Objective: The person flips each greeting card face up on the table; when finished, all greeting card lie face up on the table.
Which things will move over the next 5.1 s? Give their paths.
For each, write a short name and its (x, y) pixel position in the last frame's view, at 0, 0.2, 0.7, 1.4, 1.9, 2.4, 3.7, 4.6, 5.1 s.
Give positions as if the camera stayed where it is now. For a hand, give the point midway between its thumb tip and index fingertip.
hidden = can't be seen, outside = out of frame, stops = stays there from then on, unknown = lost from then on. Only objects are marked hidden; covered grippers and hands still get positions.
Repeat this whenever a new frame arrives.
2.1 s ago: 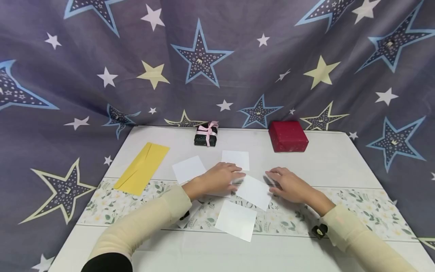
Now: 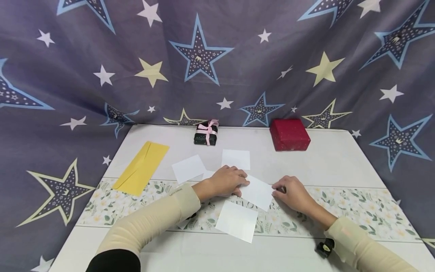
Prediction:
sunflower greeting card: (257, 193) (257, 192) (257, 193) (257, 191) (261, 175) (262, 170) (278, 165) stops
left hand: (242, 188) (242, 188) (242, 188) (243, 182) (242, 172) (243, 168) (265, 164) (264, 166) (248, 172)
right hand: (268, 189) (267, 189) (266, 186) (264, 183) (270, 174) (270, 173) (285, 166) (284, 167) (277, 176)

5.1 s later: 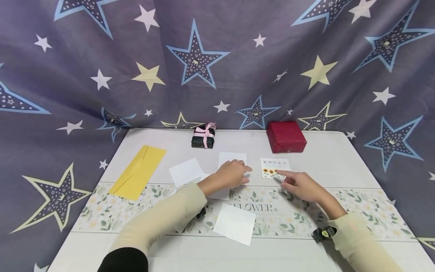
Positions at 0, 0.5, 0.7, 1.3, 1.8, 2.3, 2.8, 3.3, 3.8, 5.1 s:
red blossom greeting card: (235, 224) (235, 224) (235, 224) (235, 224) (235, 224) (236, 224) (236, 224) (236, 224) (237, 224) (251, 182)
left hand: (246, 174) (227, 195) (223, 204) (218, 216) (218, 216) (218, 216) (218, 216) (218, 216) (219, 213) (235, 185)
right hand: (274, 178) (254, 197) (249, 202) (248, 212) (248, 217) (247, 215) (248, 216) (248, 216) (244, 214) (262, 185)

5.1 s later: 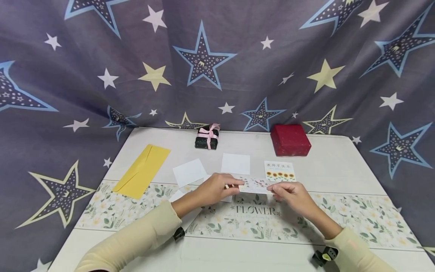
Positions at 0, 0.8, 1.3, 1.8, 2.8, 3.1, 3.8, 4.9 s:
red blossom greeting card: (254, 185) (276, 192) (288, 195) (289, 196) (287, 197) (281, 197) stops
left hand: (238, 187) (257, 190) (266, 199) (267, 201) (267, 199) (263, 188) (229, 168) (219, 168)
right hand: (265, 188) (280, 191) (290, 194) (291, 196) (289, 196) (288, 187) (268, 170) (246, 156)

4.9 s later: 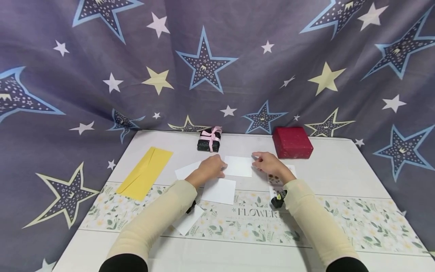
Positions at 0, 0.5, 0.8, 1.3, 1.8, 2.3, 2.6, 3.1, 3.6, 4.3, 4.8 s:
red calligraphy greeting card: (237, 166) (237, 166) (238, 166) (237, 165) (240, 161) (242, 162) (243, 163) (244, 167) (244, 171) stops
left hand: (221, 170) (221, 170) (221, 170) (220, 167) (220, 164) (224, 160) (226, 158) (229, 163) (229, 169) stops
right hand: (248, 158) (247, 159) (246, 160) (246, 158) (249, 161) (251, 162) (251, 162) (250, 169) (249, 172) stops

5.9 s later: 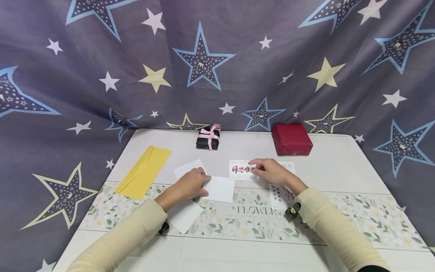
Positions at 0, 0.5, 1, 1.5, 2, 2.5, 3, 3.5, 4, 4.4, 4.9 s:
left hand: (206, 185) (204, 187) (200, 191) stops
right hand: (246, 167) (233, 179) (227, 186) (227, 187) (229, 186) (229, 186) (226, 182) (226, 182) (227, 185) (227, 185) (225, 182)

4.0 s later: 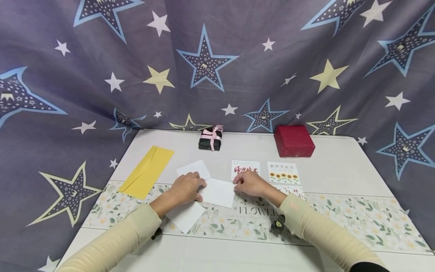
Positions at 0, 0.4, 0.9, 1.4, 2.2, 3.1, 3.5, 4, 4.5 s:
red calligraphy greeting card: (219, 193) (218, 192) (218, 192) (219, 189) (234, 179) (246, 187) (249, 194) stops
left hand: (201, 192) (200, 192) (201, 191) (201, 186) (216, 176) (230, 182) (233, 189) (235, 193) (233, 195)
right hand: (229, 186) (229, 186) (227, 182) (228, 180) (246, 171) (252, 187) (255, 194) stops

